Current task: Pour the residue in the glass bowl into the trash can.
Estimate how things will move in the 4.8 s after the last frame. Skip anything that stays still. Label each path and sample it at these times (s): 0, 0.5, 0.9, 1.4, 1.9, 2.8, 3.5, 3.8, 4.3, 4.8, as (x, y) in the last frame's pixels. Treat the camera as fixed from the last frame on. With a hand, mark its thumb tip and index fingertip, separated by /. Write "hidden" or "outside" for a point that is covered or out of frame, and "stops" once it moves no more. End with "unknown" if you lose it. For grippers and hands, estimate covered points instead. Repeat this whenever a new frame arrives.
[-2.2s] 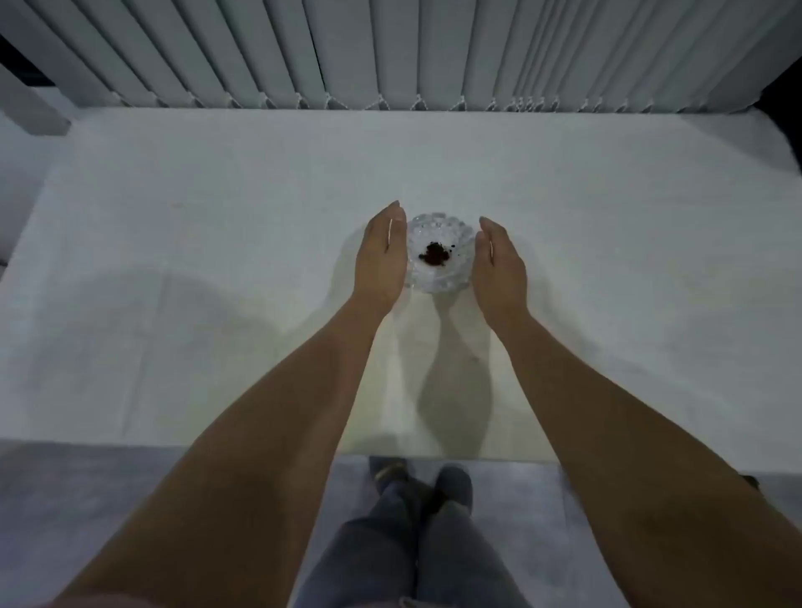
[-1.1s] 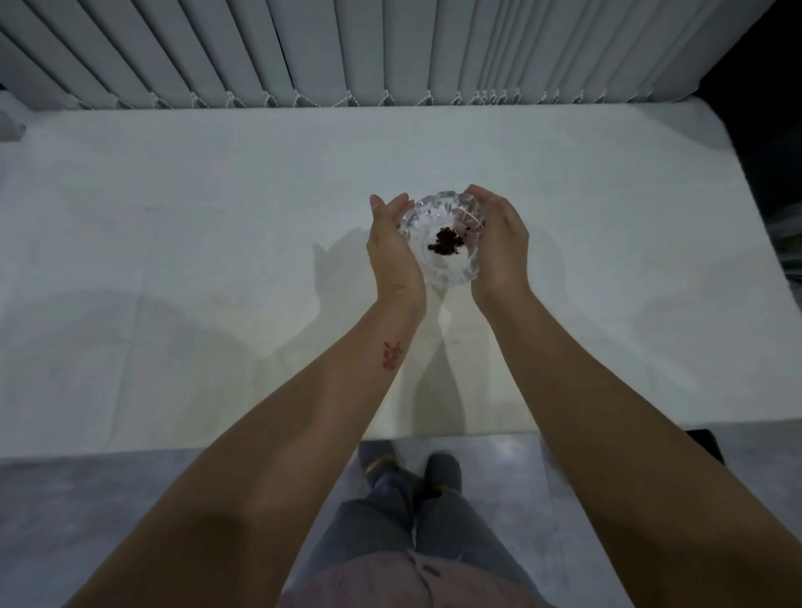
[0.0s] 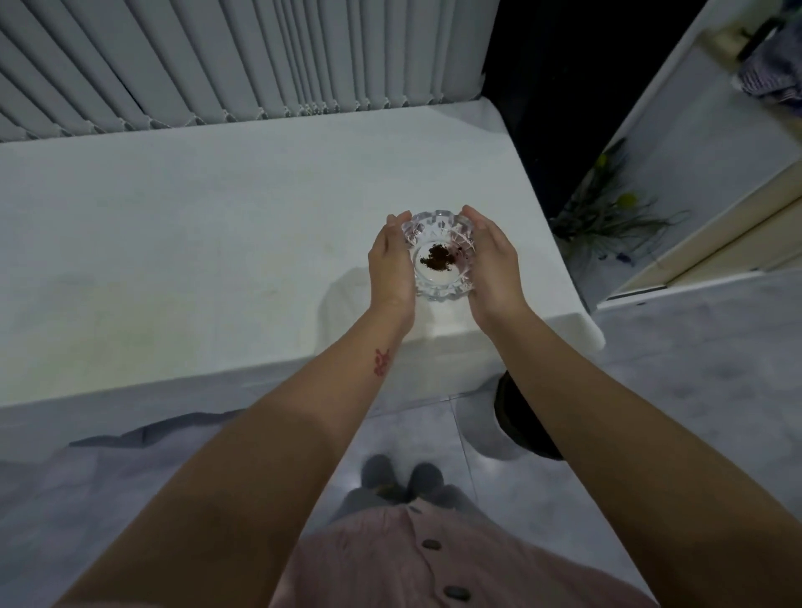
clear cut-glass bowl: (440, 255) (534, 295) (656, 352) (654, 393) (583, 414) (561, 412) (566, 408) stops
left hand: (393, 221)/(416, 216) (497, 258)/(520, 258) (621, 312)/(645, 316) (636, 365)/(638, 363) (571, 395)/(568, 390) (525, 400)/(511, 385) (512, 401)/(502, 385) stops
right hand: (473, 227)/(458, 212) (575, 276)/(558, 257) (691, 330)/(663, 323) (686, 377)/(663, 367) (601, 401)/(590, 394) (581, 402)/(572, 394) (578, 394)/(575, 386) stops

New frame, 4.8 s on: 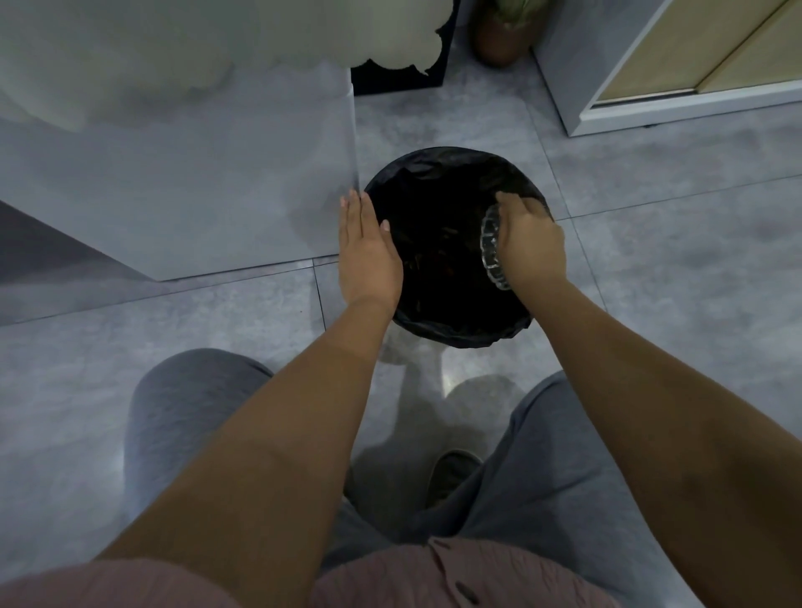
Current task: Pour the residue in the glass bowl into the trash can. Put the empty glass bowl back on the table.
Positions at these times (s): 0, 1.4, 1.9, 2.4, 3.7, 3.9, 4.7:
clear cut-glass bowl: (497, 247) (468, 228) (468, 226) outside hidden hidden hidden
left hand: (375, 221)/(354, 193) (430, 198)/(423, 177) (417, 177)/(443, 178) outside unknown

